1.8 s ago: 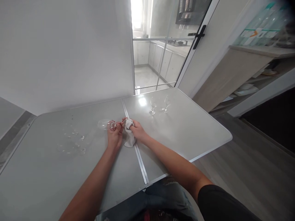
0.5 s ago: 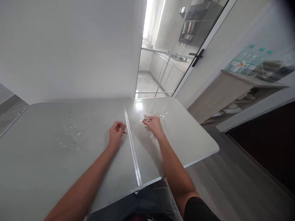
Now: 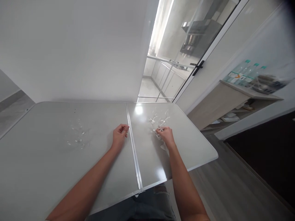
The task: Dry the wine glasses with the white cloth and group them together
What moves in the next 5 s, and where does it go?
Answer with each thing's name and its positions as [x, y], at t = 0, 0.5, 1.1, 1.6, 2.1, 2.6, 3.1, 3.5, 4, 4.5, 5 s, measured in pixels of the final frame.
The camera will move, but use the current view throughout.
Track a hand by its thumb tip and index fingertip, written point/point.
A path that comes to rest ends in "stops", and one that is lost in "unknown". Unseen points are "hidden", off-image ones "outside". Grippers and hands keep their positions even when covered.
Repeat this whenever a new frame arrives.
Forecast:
white cloth: [163, 141] [162, 143] hidden hidden [133, 142] [133, 136] [133, 130] [134, 123] [131, 133] [134, 133] [130, 136]
clear wine glass: [77, 141] [77, 141] [77, 141] [103, 133] [123, 126] [124, 129] [125, 127] [122, 125] stops
left hand: [128, 127]/[128, 128] [127, 126]/[128, 128] [122, 126]/[125, 129] unknown
right hand: [158, 131]/[158, 134] [158, 132]/[158, 133] [96, 148]/[93, 136] unknown

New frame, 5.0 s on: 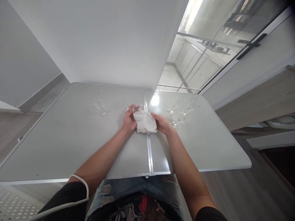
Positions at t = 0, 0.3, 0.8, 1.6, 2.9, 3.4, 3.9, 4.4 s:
white cloth: [146, 122] [157, 112] [143, 116] [144, 114] [157, 117] [162, 116] [153, 108] [156, 114]
clear wine glass: [137, 110] [138, 110] [139, 112] [139, 111] [150, 117] [155, 121] [152, 112] [152, 115]
left hand: [131, 107]/[135, 107] [132, 107]/[134, 107] [137, 108]/[141, 110] [137, 108]/[142, 109] [149, 118]/[149, 114] [150, 123]/[152, 120] [149, 118]/[151, 116] [152, 121]/[153, 121]
right hand: [151, 115]/[149, 117] [160, 108]/[163, 112] [143, 124]/[145, 109] [148, 121]/[149, 105] [161, 117]/[160, 112] [165, 115]/[164, 110] [162, 111]/[159, 112] [156, 112]/[153, 109]

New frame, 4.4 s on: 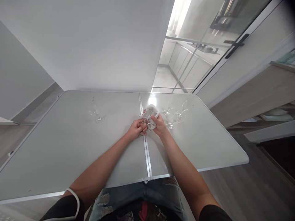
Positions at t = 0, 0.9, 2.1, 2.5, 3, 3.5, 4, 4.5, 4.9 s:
white cloth: [151, 117] [146, 121] [142, 119] [139, 120] [141, 122] [139, 124] [139, 123] [138, 124] [147, 117]
clear wine glass: [147, 118] [145, 123] [140, 115] [135, 113] [138, 113] [135, 114] [134, 115] [134, 114] [130, 114]
left hand: [147, 124]/[149, 124] [148, 128]/[144, 130] [142, 119]/[140, 120] [140, 120]/[140, 119] [140, 118]/[138, 117] [136, 116]/[135, 110] [135, 115]/[135, 110] [135, 115]/[134, 109] [131, 114]/[127, 109]
right hand: [150, 115]/[147, 112] [141, 124]/[142, 123] [142, 117]/[138, 115] [139, 120]/[140, 111] [140, 120]/[140, 119] [138, 123]/[141, 123] [138, 123]/[139, 121] [138, 122]/[138, 121] [151, 112]/[151, 113]

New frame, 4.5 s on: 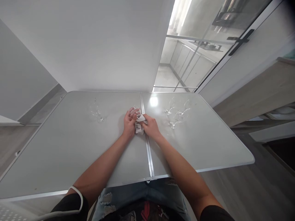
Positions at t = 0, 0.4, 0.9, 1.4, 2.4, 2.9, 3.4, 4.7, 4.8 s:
white cloth: [140, 124] [148, 116] [147, 119] [147, 117] [147, 118] [148, 119] [147, 119] [184, 129] [203, 133]
clear wine glass: [135, 114] [131, 113] [130, 116] [130, 116] [130, 116] [130, 116] [131, 116] [220, 129] [227, 121]
left hand: [136, 114]/[135, 109] [132, 113]/[128, 109] [139, 116]/[131, 114] [140, 116]/[132, 114] [140, 116]/[132, 114] [139, 116]/[131, 114] [140, 116]/[132, 113] [138, 116]/[140, 115] [137, 115]/[140, 116]
right hand: [139, 122]/[140, 120] [152, 111]/[153, 113] [146, 115]/[147, 115] [148, 114]/[148, 114] [147, 114]/[147, 115] [147, 115]/[148, 116] [148, 118]/[148, 116] [194, 116]/[194, 115] [204, 120]/[203, 122]

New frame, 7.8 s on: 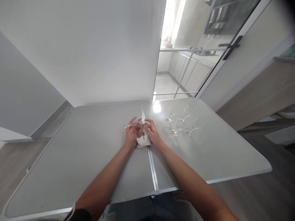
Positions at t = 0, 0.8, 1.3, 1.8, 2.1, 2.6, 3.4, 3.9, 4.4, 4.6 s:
white cloth: [144, 139] [152, 121] [146, 129] [145, 132] [140, 132] [140, 130] [141, 130] [142, 130] [149, 127] [147, 129]
left hand: [133, 123]/[135, 118] [137, 124]/[138, 119] [137, 125]/[141, 123] [136, 124]/[138, 125] [134, 124]/[136, 126] [132, 123]/[136, 124] [132, 122]/[136, 124] [132, 122]/[136, 124] [133, 123]/[139, 123] [136, 124]/[140, 127]
right hand: [144, 128]/[146, 123] [152, 124]/[158, 126] [147, 134]/[149, 120] [148, 134]/[145, 119] [142, 142]/[135, 127] [143, 137]/[142, 121] [143, 136]/[145, 118] [146, 135]/[147, 118] [152, 131]/[151, 120] [152, 131]/[151, 119]

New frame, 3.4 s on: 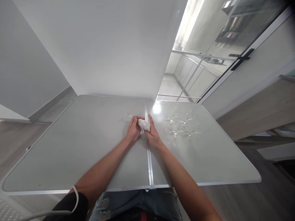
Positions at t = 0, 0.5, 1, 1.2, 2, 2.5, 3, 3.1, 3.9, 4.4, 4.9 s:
white cloth: [144, 126] [144, 126] [151, 124] [149, 126] [160, 123] [153, 121] [156, 113] [148, 115] [148, 120] [145, 119] [145, 129]
clear wine glass: [139, 122] [139, 122] [142, 123] [144, 123] [153, 127] [150, 125] [152, 123] [148, 123] [149, 124] [145, 119] [145, 118]
left hand: [136, 117]/[139, 119] [136, 117]/[139, 119] [137, 117]/[142, 118] [140, 119]/[143, 123] [149, 127]/[154, 131] [146, 123]/[149, 132] [148, 124]/[147, 132] [150, 127]/[148, 135] [149, 127]/[150, 133] [146, 124]/[146, 130] [146, 124]/[143, 118]
right hand: [145, 131]/[149, 115] [148, 131]/[150, 114] [155, 128]/[155, 117] [155, 127]/[155, 117] [164, 123]/[167, 116] [162, 119]/[155, 119] [150, 124]/[149, 119] [146, 128]/[145, 125] [158, 119]/[151, 116] [146, 125]/[144, 125] [146, 125]/[142, 125]

